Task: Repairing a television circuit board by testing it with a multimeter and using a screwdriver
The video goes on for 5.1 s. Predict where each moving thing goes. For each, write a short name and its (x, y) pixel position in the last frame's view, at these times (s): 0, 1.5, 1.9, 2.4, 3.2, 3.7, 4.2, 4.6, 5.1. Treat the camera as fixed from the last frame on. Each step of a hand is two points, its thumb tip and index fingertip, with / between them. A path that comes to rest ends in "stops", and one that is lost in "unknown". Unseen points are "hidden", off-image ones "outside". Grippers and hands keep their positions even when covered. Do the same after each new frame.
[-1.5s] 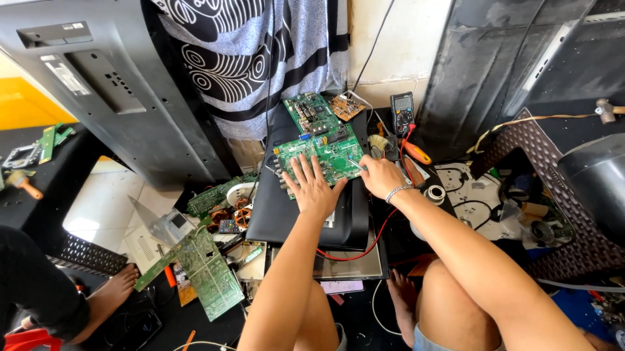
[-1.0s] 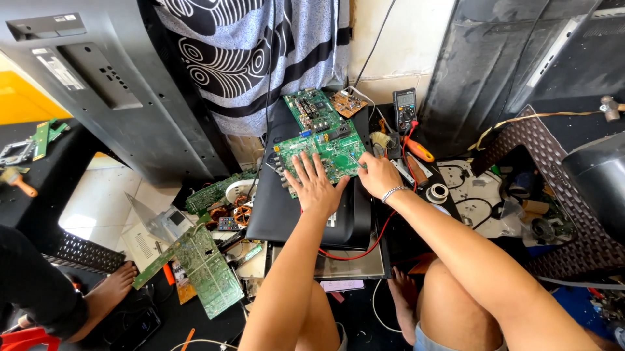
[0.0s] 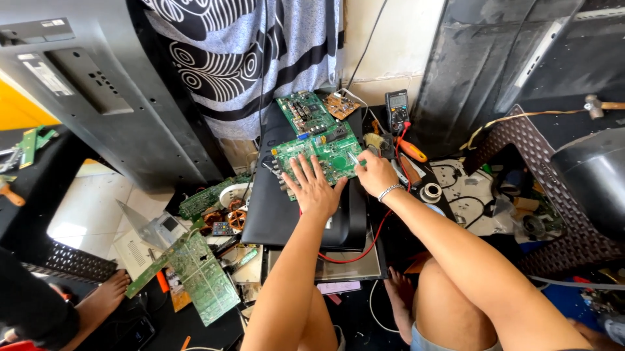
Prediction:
small metal tool with pink handle: (355, 161) (355, 163) (367, 156) (367, 163) (364, 162) stops
right hand: (358, 166)/(359, 161) (356, 169)/(357, 166) (373, 164)/(372, 160) (371, 168)/(373, 169) (367, 165)/(371, 168) (366, 164)/(368, 166) stops

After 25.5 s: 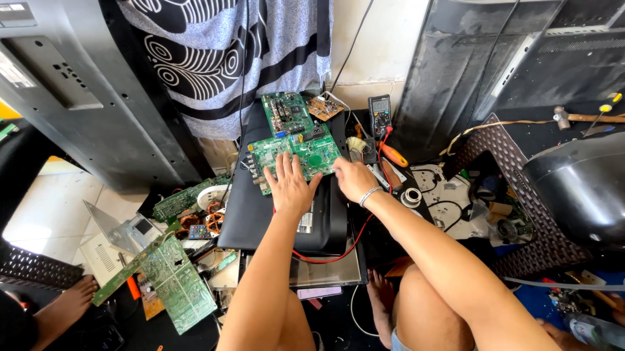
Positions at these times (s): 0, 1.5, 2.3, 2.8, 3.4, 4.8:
right hand: (340, 174)/(335, 170) (339, 171)/(341, 170) (341, 170)/(341, 168) (341, 169)/(339, 171) (341, 169)/(337, 167) (334, 151)/(335, 134)

